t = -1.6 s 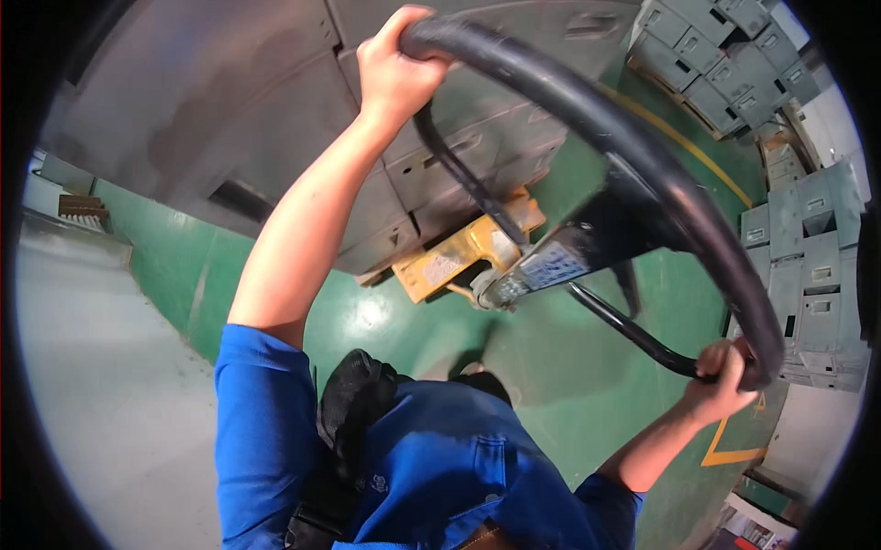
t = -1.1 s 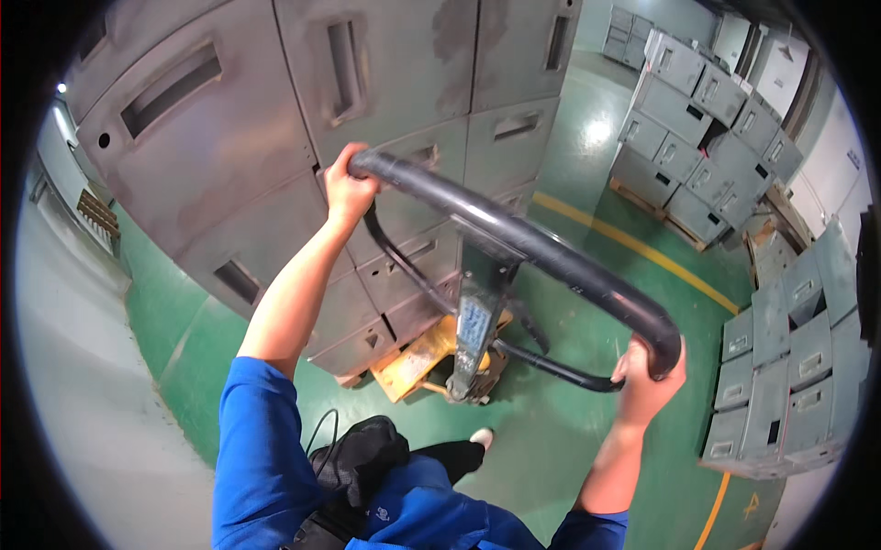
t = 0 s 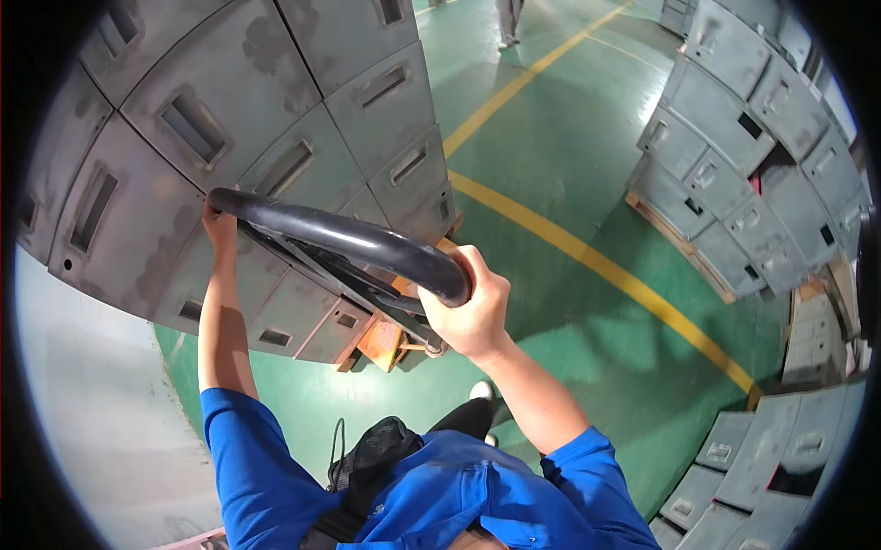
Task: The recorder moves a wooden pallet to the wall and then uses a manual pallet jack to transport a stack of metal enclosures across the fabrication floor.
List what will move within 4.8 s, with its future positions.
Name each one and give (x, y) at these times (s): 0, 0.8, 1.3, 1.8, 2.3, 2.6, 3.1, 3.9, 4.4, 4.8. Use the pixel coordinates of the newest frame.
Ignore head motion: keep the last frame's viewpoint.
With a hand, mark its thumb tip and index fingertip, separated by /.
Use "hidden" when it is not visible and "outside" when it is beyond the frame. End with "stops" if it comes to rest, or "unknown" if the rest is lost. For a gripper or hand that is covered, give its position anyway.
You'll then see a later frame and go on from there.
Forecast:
yellow manual pallet jack: (392, 316) (377, 203) (425, 185) (449, 231) (446, 237) (440, 234) (448, 245) (454, 252) (460, 239) (453, 240)
stack of gray metal enclosures on a pallet: (282, 158) (293, 104) (332, 97) (342, 115) (318, 114) (308, 122) (307, 133) (328, 128) (338, 121) (331, 119)
left hand: (235, 190)/(228, 193) (236, 190)/(228, 195) (244, 265)/(243, 265) (239, 252)/(240, 261) (250, 255)/(249, 263) (261, 258)/(256, 268) (289, 288)/(282, 301) (270, 291)/(265, 303) (262, 300)/(261, 307) (261, 293)/(261, 302)
right hand: (423, 278)/(441, 265) (480, 144)/(492, 128) (444, 96)/(452, 80) (422, 101)/(430, 93) (427, 101)/(435, 93) (416, 88)/(424, 82) (399, 101)/(405, 92) (415, 108)/(417, 101) (428, 112)/(429, 108) (425, 112)/(426, 109)

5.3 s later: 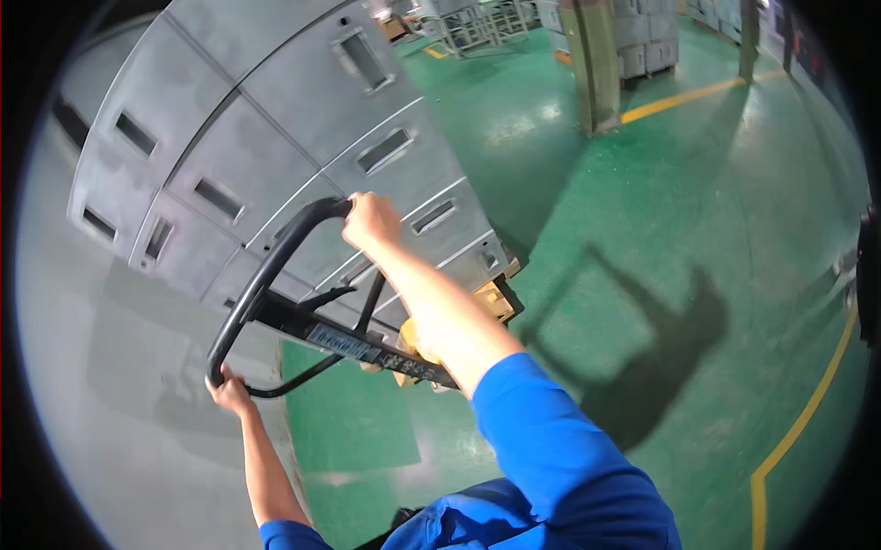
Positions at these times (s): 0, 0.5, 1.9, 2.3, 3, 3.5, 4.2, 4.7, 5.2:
yellow manual pallet jack: (399, 360) (453, 313) (388, 346) (402, 332) (423, 318) (407, 317) (393, 362) (399, 334) (408, 327)
stack of gray metal enclosures on a pallet: (296, 192) (338, 156) (306, 188) (295, 192) (319, 159) (308, 193) (313, 300) (298, 221) (302, 213)
left hand: (221, 363)/(221, 367) (216, 388)/(211, 391) (216, 348)/(218, 351) (227, 362)/(225, 364) (227, 382)/(228, 388) (219, 362)/(220, 365) (263, 359)/(258, 361) (249, 360)/(247, 366) (244, 357)/(241, 358)
right hand: (356, 212)/(354, 204) (331, 214)/(330, 212) (348, 255)/(351, 240) (359, 195)/(365, 183) (336, 200)/(342, 186) (357, 220)/(363, 202) (400, 197)/(407, 186) (375, 202)/(382, 192) (380, 213)/(388, 202)

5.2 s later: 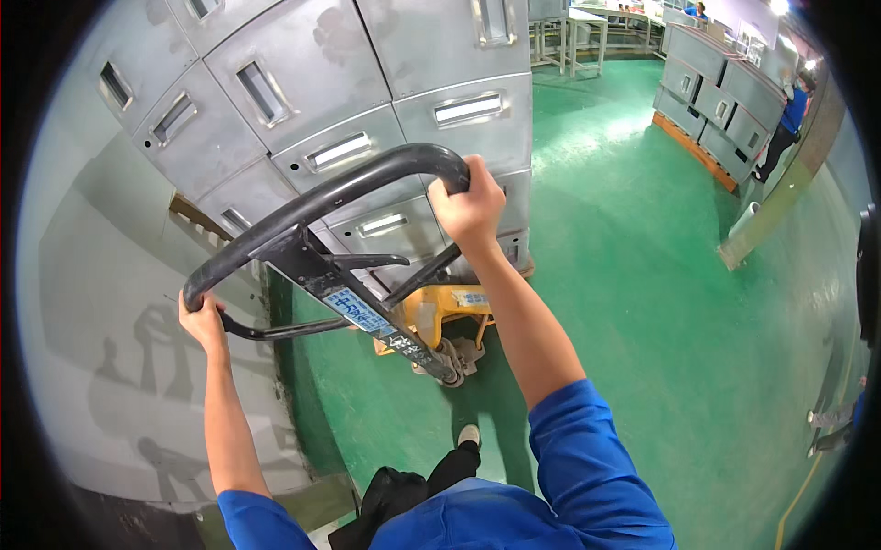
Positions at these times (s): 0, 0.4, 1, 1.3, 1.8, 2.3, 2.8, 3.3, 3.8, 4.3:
yellow manual pallet jack: (413, 337) (423, 335) (453, 326) (449, 313) (410, 247) (412, 254) (466, 219) (486, 192) (480, 195) (465, 197)
stack of gray metal enclosures on a pallet: (337, 137) (344, 150) (338, 144) (331, 135) (332, 132) (320, 135) (335, 117) (342, 109) (347, 105) (333, 118)
left hand: (206, 287)/(202, 286) (216, 261)/(214, 261) (223, 270)/(221, 272) (225, 261)/(224, 262) (251, 213)/(250, 211) (267, 193)/(266, 193) (262, 198)/(261, 200) (250, 218)/(247, 220) (248, 223)/(239, 227) (240, 225)/(228, 233)
right hand: (439, 178)/(456, 169) (454, 196)/(470, 186) (457, 208)/(476, 192) (458, 205)/(471, 187) (457, 152)/(467, 143) (468, 128)/(476, 124) (457, 113)/(465, 104) (459, 117)/(468, 103) (466, 122)/(463, 115) (472, 139)/(458, 128)

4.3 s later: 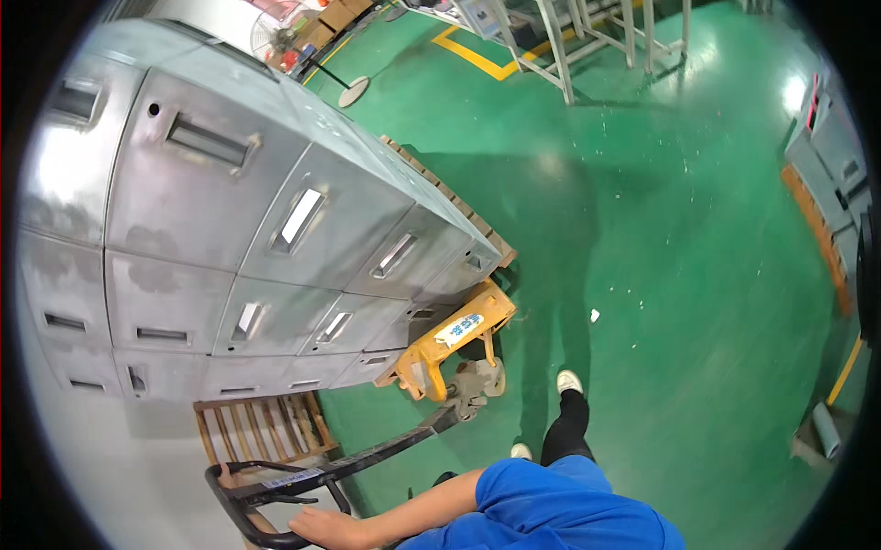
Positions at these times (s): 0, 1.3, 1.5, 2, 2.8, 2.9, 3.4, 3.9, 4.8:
yellow manual pallet jack: (429, 374) (335, 532) (337, 524) (347, 479) (313, 519) (312, 518) (312, 519) (319, 524) outside
stack of gray metal enclosures on a pallet: (255, 268) (261, 303) (277, 308) stops
left hand: (208, 458)/(205, 455) (241, 475)/(232, 469) (242, 463)/(231, 457) (233, 434)/(221, 434) (230, 440)/(221, 432) (231, 440)/(221, 433) (232, 440)/(222, 433) (240, 453)/(229, 444) outside
right hand: (305, 533)/(291, 522) (340, 547)/(342, 546) (336, 536)/(340, 536) (294, 533)/(279, 541) (284, 498)/(241, 506) (282, 500)/(243, 508) (281, 500)/(243, 507) (289, 504)/(262, 514) outside

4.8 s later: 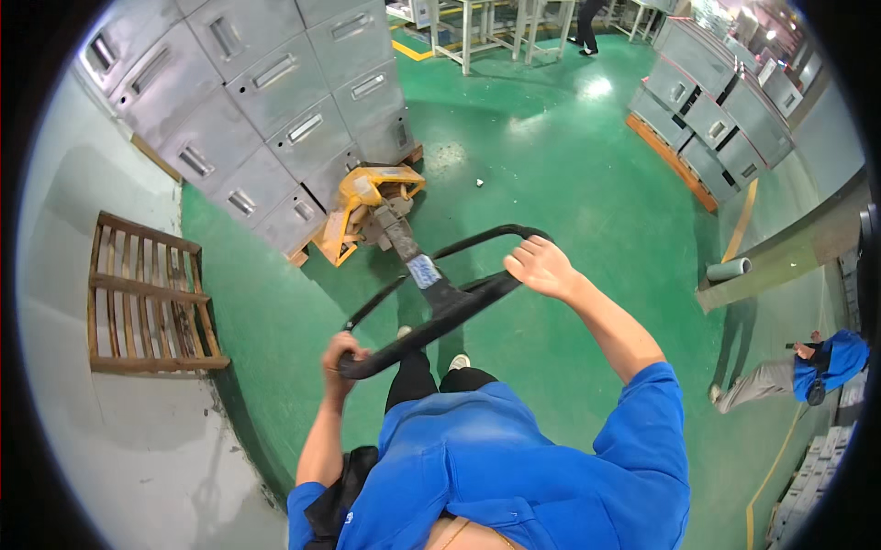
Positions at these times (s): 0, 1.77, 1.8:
yellow manual pallet jack: (383, 220) (613, 414) (615, 419)
left hand: (366, 351)/(356, 353) outside outside
right hand: (518, 268)/(520, 265) (699, 489)/(702, 487) (700, 494)/(703, 492)

